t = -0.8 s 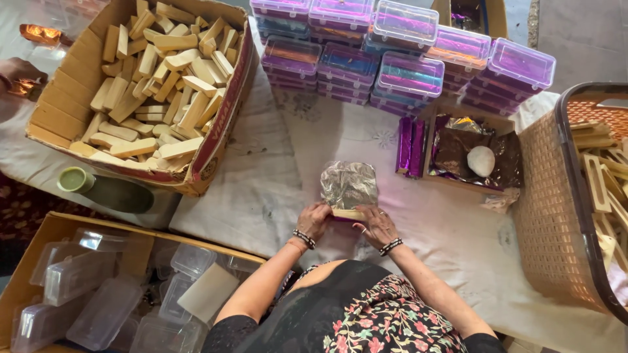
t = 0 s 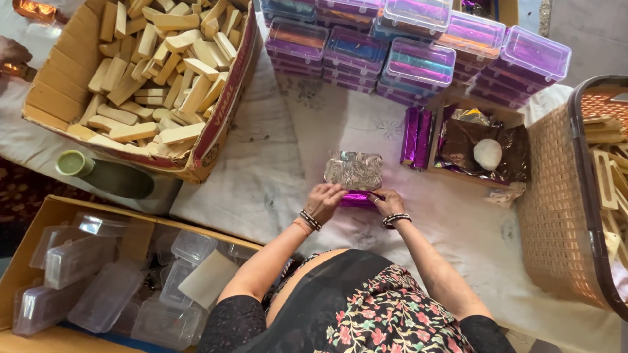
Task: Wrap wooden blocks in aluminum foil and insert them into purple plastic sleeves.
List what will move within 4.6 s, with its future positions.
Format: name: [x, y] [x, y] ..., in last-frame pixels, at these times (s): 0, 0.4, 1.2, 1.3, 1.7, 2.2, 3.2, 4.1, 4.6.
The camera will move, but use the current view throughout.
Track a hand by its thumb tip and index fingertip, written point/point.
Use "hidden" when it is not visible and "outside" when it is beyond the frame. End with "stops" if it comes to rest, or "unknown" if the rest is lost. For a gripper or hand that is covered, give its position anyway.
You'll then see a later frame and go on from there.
purple and silver foil wrapper: [354, 179] [353, 181] [350, 178] [350, 178] [351, 176] [353, 186] [351, 191] [356, 188] [357, 196]

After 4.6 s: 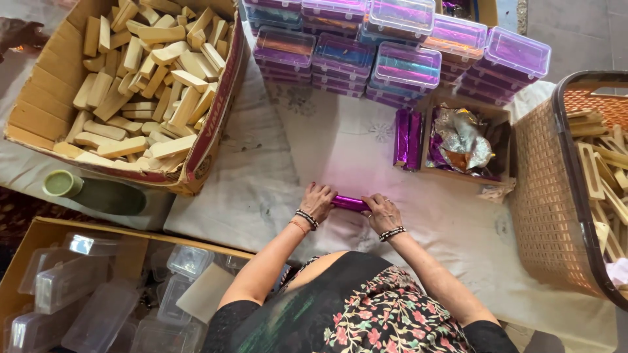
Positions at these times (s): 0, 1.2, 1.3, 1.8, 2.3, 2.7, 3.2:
purple and silver foil wrapper: [350, 203] [352, 205] [356, 198] [344, 195] [355, 186] [382, 141] [387, 134]
left hand: [334, 206]/[337, 194] [331, 199]/[331, 181] [331, 197]/[330, 176] [345, 198]/[342, 188] [337, 204]/[329, 186] [333, 215]/[327, 191] [331, 217]/[326, 193]
right hand: [365, 214]/[362, 198] [370, 218]/[362, 218] [373, 210]/[366, 214] [363, 207]/[357, 204] [361, 211]/[362, 205] [377, 165]/[387, 157] [380, 156]/[391, 149]

